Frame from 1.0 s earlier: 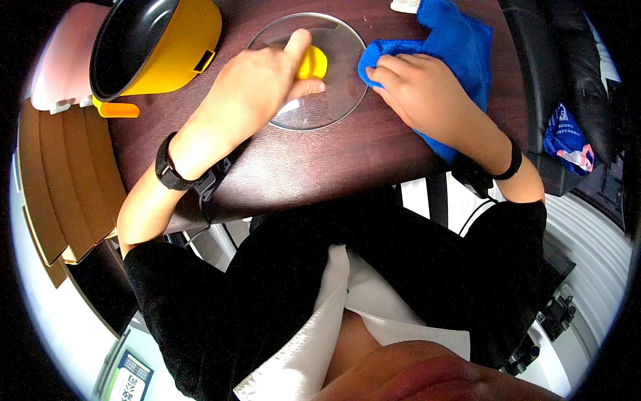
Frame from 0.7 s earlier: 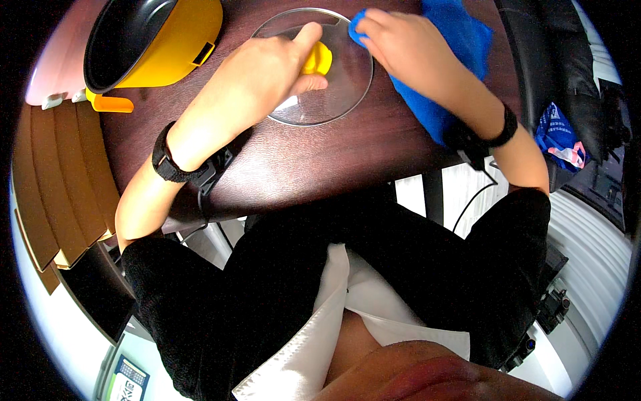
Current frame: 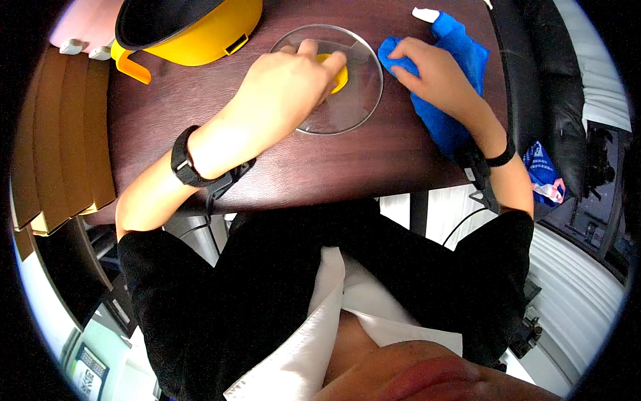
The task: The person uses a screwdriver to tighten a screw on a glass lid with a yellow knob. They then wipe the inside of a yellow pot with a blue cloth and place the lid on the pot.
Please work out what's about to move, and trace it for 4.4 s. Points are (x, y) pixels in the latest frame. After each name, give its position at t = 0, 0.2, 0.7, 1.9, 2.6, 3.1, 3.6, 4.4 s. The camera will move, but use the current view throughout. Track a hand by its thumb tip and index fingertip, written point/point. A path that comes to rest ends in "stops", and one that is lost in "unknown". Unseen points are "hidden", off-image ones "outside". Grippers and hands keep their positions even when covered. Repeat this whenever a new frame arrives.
glass lid with yellow knob: (327, 79) (330, 83) (334, 84) (341, 79) (333, 78) (336, 76) (328, 75) (330, 75)
blue cloth: (451, 75) (449, 81) (407, 46) (443, 90) (459, 103) (460, 109) (439, 102) (436, 97)
left hand: (327, 83)/(333, 61) (317, 82)/(341, 61) (328, 84)/(342, 63) (328, 77)/(343, 60) (346, 37)/(324, 34) (339, 64)/(347, 53) (342, 67)/(332, 51) (343, 71)/(339, 55)
right hand: (395, 69)/(395, 56) (392, 61)/(392, 48) (319, 27)/(314, 19) (394, 133)/(387, 118) (414, 106)/(417, 93) (409, 103)/(412, 91) (373, 42)/(379, 32) (367, 40)/(368, 33)

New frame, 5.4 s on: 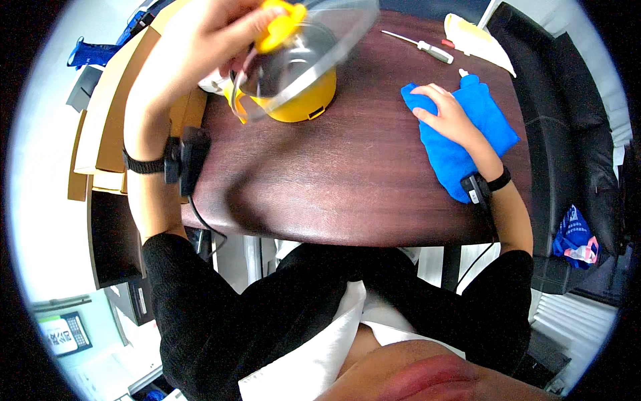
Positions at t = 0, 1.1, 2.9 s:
glass lid with yellow knob: (306, 48) (282, 59) (288, 58)
left hand: (274, 13)/(274, 15) (281, 34)/(263, 31) unknown

